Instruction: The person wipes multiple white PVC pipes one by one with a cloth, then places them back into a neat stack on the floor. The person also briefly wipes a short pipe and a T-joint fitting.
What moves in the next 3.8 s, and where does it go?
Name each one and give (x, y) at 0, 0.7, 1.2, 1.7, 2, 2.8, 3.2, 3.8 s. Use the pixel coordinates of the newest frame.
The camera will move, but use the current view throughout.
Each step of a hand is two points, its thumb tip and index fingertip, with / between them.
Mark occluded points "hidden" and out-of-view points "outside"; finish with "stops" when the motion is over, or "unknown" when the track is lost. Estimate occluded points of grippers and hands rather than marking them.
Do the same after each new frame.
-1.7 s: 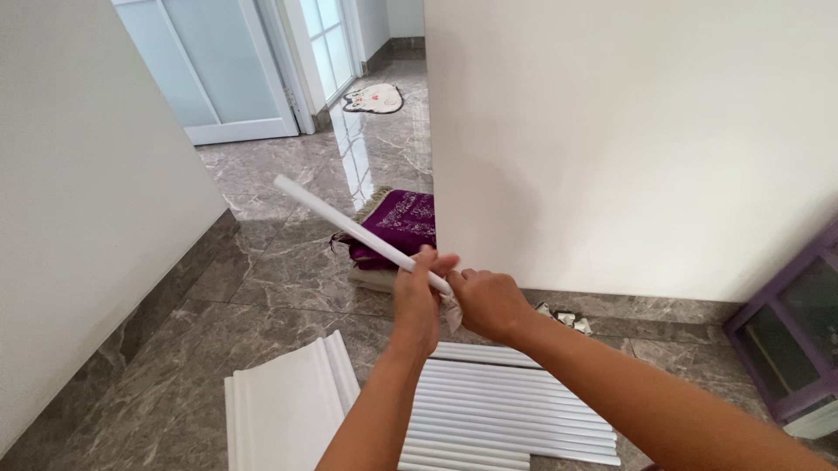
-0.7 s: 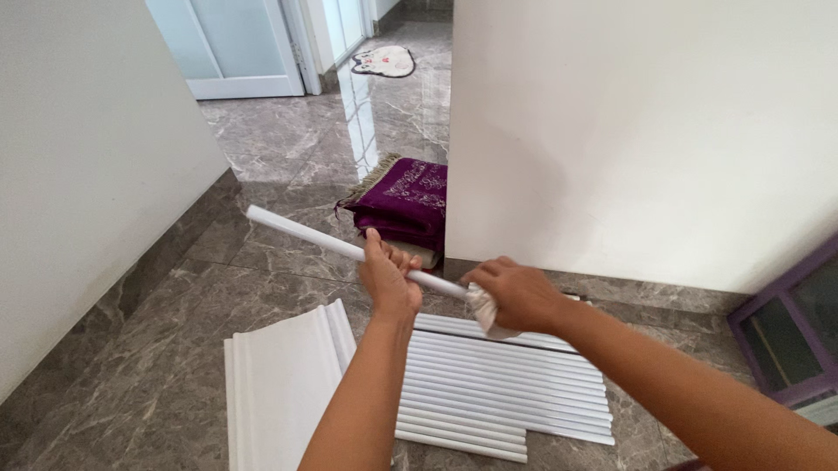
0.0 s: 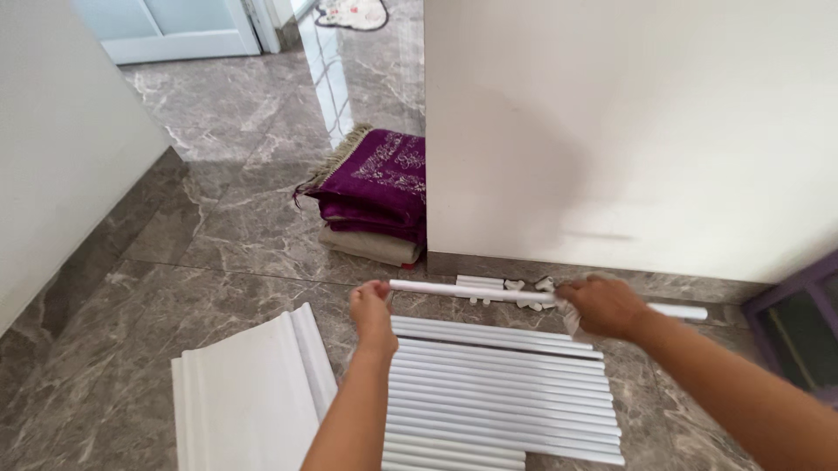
long white PVC pipe: (545, 298) (496, 325) stops
off-white wiping cloth: (568, 313) (518, 349) (511, 353) (525, 355) (525, 357) (502, 326) (500, 327) (513, 327)
left hand: (368, 283)/(376, 282) (367, 314)/(378, 322) (369, 311)/(383, 321) (374, 311)/(386, 322) (385, 312)/(386, 324) (432, 308)/(432, 313) (444, 312)/(446, 315) (479, 306)/(488, 316)
right hand: (584, 308)/(555, 297) (523, 344)/(506, 329) (519, 345)/(496, 332) (535, 348)/(516, 332) (534, 349)/(517, 335) (512, 322)/(508, 309) (510, 324)/(506, 310) (511, 329)/(511, 307)

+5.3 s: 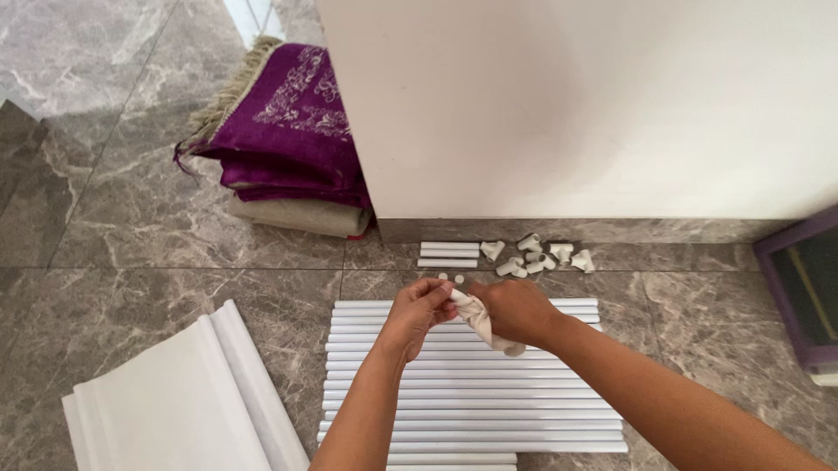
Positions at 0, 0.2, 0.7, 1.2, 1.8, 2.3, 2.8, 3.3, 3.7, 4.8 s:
off-white wiping cloth: (479, 319) (483, 310) (473, 300) (463, 312) (476, 297) (455, 296) (495, 266) (494, 289) (462, 315) (470, 278)
short white PVC pipe: (465, 300) (442, 288) (410, 279) (418, 286) (437, 289) (423, 276) stops
short white PVC pipe: (448, 263) (448, 263) (448, 263) (448, 263) (449, 276) (420, 255) (503, 266) (483, 300) (442, 293) (429, 274)
left hand: (447, 283)/(454, 285) (408, 279)/(413, 278) (378, 278)/(382, 277) (389, 286)/(393, 283) (411, 295)/(408, 285) (439, 268)/(440, 263) (501, 306)/(495, 277) (475, 299)/(491, 313) (438, 274)/(445, 288) (403, 272)/(408, 280)
right hand: (489, 318)/(469, 287) (484, 305)/(474, 288) (484, 290)/(458, 272) (474, 307)/(441, 287) (487, 291)/(477, 276) (455, 300)/(453, 270) (482, 260)/(479, 258) (472, 299)/(471, 291) (455, 314)/(454, 287) (482, 273)/(473, 257)

